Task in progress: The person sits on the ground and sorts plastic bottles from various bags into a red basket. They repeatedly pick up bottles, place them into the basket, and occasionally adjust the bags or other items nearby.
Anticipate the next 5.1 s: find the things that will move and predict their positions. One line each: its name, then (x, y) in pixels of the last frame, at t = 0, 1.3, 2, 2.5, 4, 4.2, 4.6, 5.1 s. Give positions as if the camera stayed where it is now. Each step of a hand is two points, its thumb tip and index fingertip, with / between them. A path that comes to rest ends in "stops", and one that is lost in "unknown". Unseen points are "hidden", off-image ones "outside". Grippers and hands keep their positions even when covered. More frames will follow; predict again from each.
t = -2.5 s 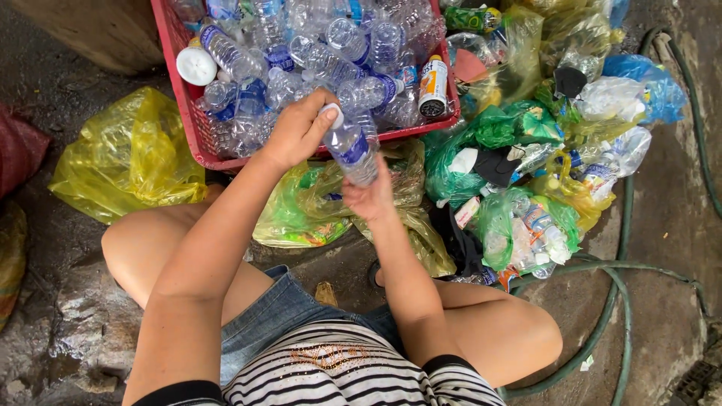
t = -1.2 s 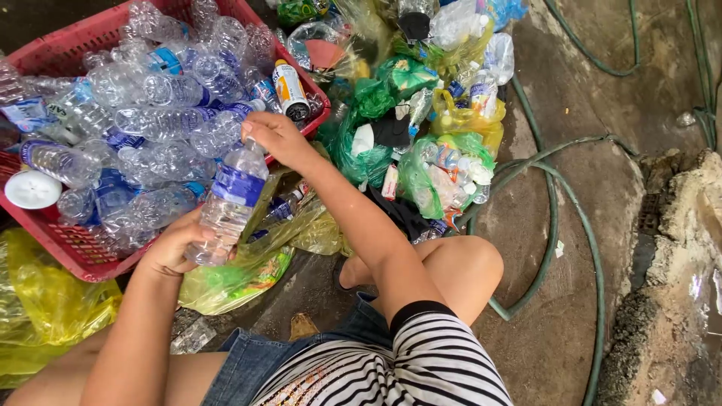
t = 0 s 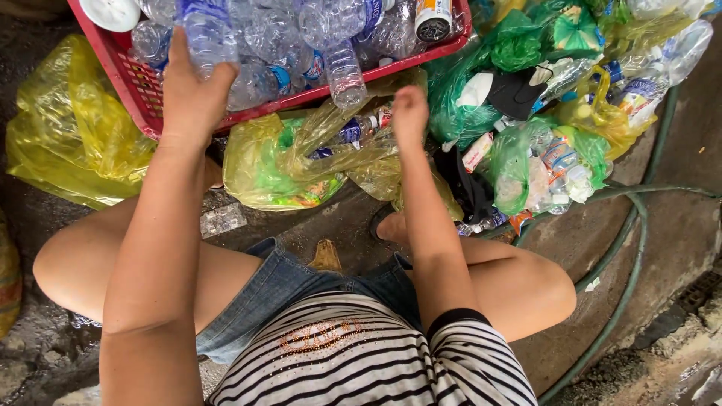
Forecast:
clear water bottle with dark blue label: (350, 133) (345, 140) (386, 124) (360, 108) (369, 61) (371, 56) (383, 60) (393, 40)
red drink can: (381, 117) (381, 117) (381, 117) (381, 117) (381, 117) (389, 132) (385, 132) (394, 141)
olive-yellow plastic bag: (367, 147) (391, 152) (399, 173) (399, 173) (385, 152) (385, 158) stops
left hand: (230, 69)/(193, 30) (317, 186)/(325, 167) (353, 167)/(359, 100) (317, 157)/(334, 119) (365, 96)/(362, 40) (360, 95)/(364, 31) (366, 118)/(383, 71) (333, 164)/(339, 154)
right hand: (404, 94)/(400, 89) (361, 138)/(355, 125) (410, 137)/(403, 103) (436, 44)/(416, 82) (397, 115)/(394, 110) (399, 135)/(394, 124) (395, 128)/(391, 124) (407, 139)/(406, 135)

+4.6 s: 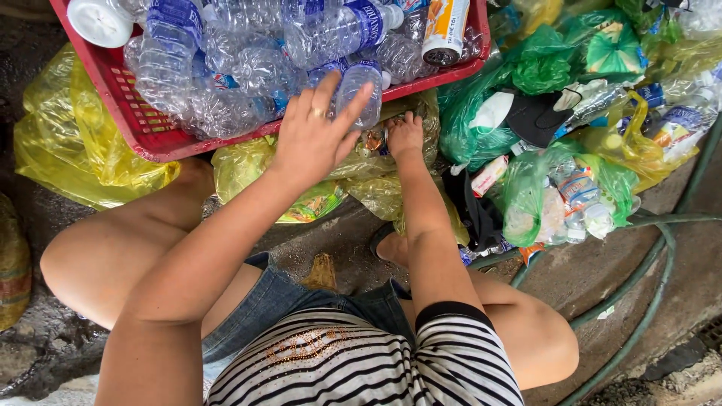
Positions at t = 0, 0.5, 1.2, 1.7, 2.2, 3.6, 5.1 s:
clear water bottle with dark blue label: (359, 92) (370, 75) stops
red drink can: (380, 139) (391, 146) (454, 62) (396, 28) stops
clear water bottle with dark blue label: hidden (367, 141) (367, 141) (367, 141) (367, 141) (376, 146) (362, 235)
blue-label bottle with some liquid: (325, 162) (325, 162) (325, 162) (337, 157) (336, 143) (298, 162) (333, 155)
olive-yellow plastic bag: (378, 169) (375, 165) (376, 170) (380, 166) (390, 148) (365, 221) (365, 221)
left hand: (353, 134)/(369, 90) (325, 169)/(332, 159) (307, 171)/(311, 150) (309, 159)/(309, 151) (322, 171)/(314, 143) (302, 185)/(275, 151) (371, 182)/(354, 195)
right hand: (393, 130)/(390, 125) (407, 141)/(406, 137) (447, 70)/(475, 32) (402, 115)/(402, 124) (381, 155)/(383, 147) (387, 154)/(392, 116) (396, 241)/(401, 216)

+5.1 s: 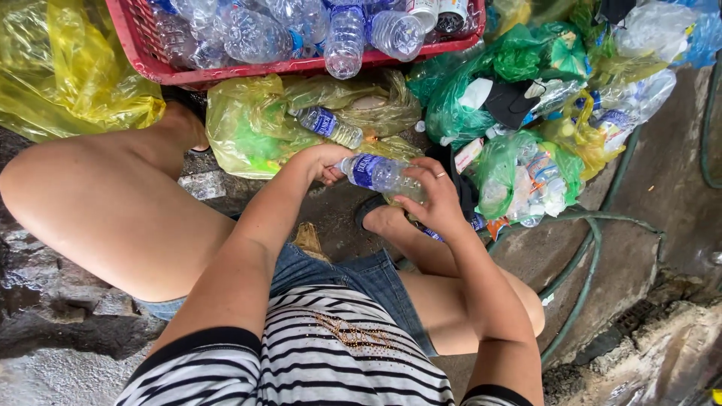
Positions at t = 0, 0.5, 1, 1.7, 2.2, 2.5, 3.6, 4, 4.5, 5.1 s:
clear water bottle with dark blue label: (381, 175) (368, 154) (373, 143) (416, 144) outside outside (416, 6) stops
blue-label bottle with some liquid: (328, 125) (333, 129) (339, 130) (366, 126) (314, 121) outside outside outside hidden hidden
bright yellow plastic bag: (68, 73) (68, 73) (68, 73) (68, 73) (68, 73) (68, 73) (16, 119) outside (24, 95) (135, 56)
olive-yellow plastic bag: (367, 118) (367, 118) (367, 118) (367, 118) (367, 118) (367, 118) (367, 118) (367, 118) (367, 118) (365, 135)
left hand: (361, 156)/(345, 166) (314, 124)/(318, 108) (329, 135)/(336, 116) (363, 141)/(362, 124) (329, 110)/(316, 88) (10, 72)/outside (4, 279)/outside (72, 121)/(36, 116) (113, 119)/(108, 118) (300, 152)/(280, 135)
right hand: (396, 198)/(405, 173) (381, 184)/(402, 156) (389, 173)/(412, 143) (425, 161)/(448, 117) (393, 12)/outside (368, 27)/(374, 21) (55, 77)/(13, 45) (13, 94)/outside (213, 134)/(185, 107) (384, 164)/(382, 153)

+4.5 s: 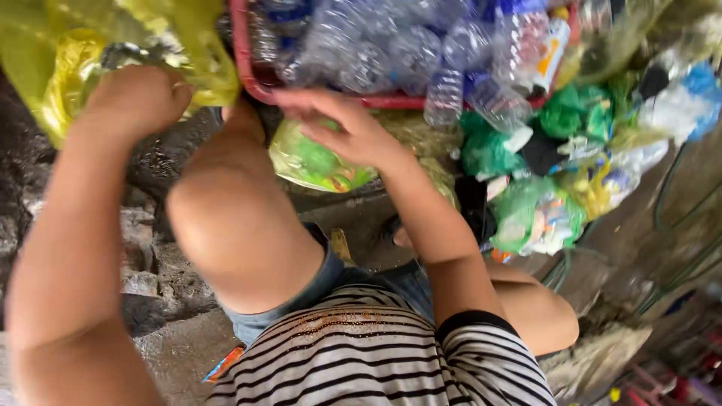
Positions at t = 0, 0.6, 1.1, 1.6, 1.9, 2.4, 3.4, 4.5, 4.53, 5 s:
bright yellow plastic bag: (113, 56) (270, 53) stops
olive-yellow plastic bag: (423, 152) (404, 146) (395, 151) (413, 146) (430, 141) (415, 114) (487, 154) (367, 138) (371, 139) (401, 134)
pale yellow bag with green wrappers: (316, 156) (316, 156) (316, 156) (316, 156) (316, 156) (316, 156) (345, 121) (381, 107) (385, 109) (434, 120)
left hand: (187, 94)/(178, 90) (336, 151)/(319, 131) (370, 202)/(386, 177) (379, 183)/(372, 149) (409, 195)/(401, 139) (379, 117)/(382, 104) (317, 76)/(320, 73) (348, 115)/(363, 66) (351, 120)/(367, 72) (384, 146)/(395, 102)
right hand: (300, 130)/(282, 101) (406, 175)/(404, 164) (393, 142)/(409, 105) (427, 141)/(428, 131) (446, 133)/(448, 116) (399, 148)/(423, 114) (509, 167)/(521, 145) (442, 117)/(425, 101) (440, 112)/(423, 96) (414, 101)/(396, 94)

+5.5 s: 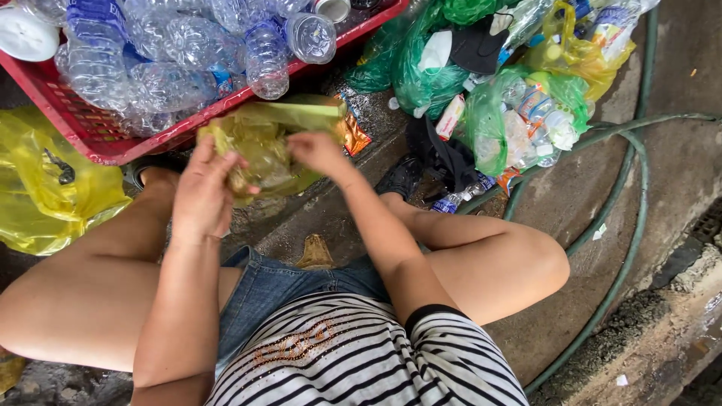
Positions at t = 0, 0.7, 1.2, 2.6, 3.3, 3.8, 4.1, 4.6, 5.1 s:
olive-yellow plastic bag: (265, 152) (269, 149) (246, 161) hidden hidden hidden hidden hidden hidden
pale yellow bag with green wrappers: (276, 144) (280, 144) (267, 157) (321, 145) stops
orange snack wrapper: (353, 133) (372, 96) (288, 149) (364, 140) stops
left hand: (235, 158)/(234, 126) (230, 138)/(223, 120) (178, 126)/(211, 119) (323, 142)/(323, 124) (320, 135)/(316, 112) (340, 142)/(337, 104) (342, 148)/(338, 104) (344, 148)/(346, 117) (347, 158)/(343, 118)
right hand: (302, 145)/(294, 138) (389, 120)/(385, 109) (300, 156)/(301, 157) (410, 37)/(404, 10) outside outside outside (523, 119)/(553, 100) (535, 61)/(556, 49)

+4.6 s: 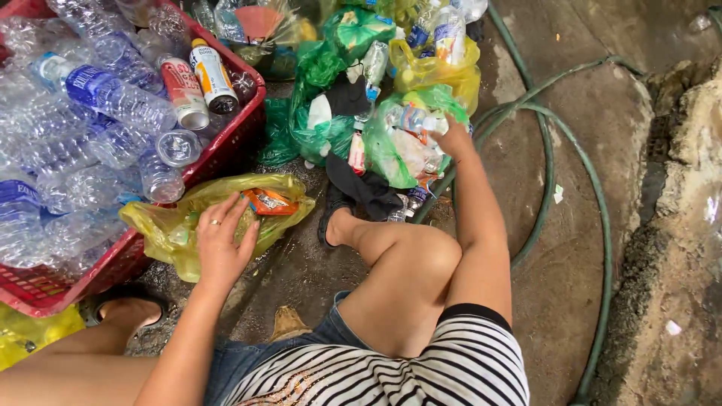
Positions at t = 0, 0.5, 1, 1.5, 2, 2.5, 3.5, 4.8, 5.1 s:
clear bottle with light blue label: (417, 121) (391, 113) (231, 196) (169, 185) (20, 247) (11, 227) hidden hidden hidden
light green bag of rubbish: (412, 138) (412, 138) (412, 138) (412, 138) (412, 138) (412, 138) (449, 138) (319, 178) (305, 185)
pale yellow slim bottle: hidden hidden hidden hidden hidden hidden (452, 112) (337, 170) (333, 163)
left hand: (254, 224)/(244, 199) (252, 233)/(231, 202) (230, 227)/(217, 204) (134, 199)/(172, 201) (41, 250)/outside (90, 222)/(9, 196) (248, 185)/(230, 157) (266, 249)/(286, 223) (247, 247)/(248, 243)
right hand: (430, 137)/(446, 113) (393, 94)/(404, 79) (264, 82)/(274, 112) (237, 78)/(221, 91) (115, 140)/(106, 148) (106, 176)/(81, 155) (416, 174)/(427, 165) (285, 242)/(280, 234) (331, 200)/(342, 176)

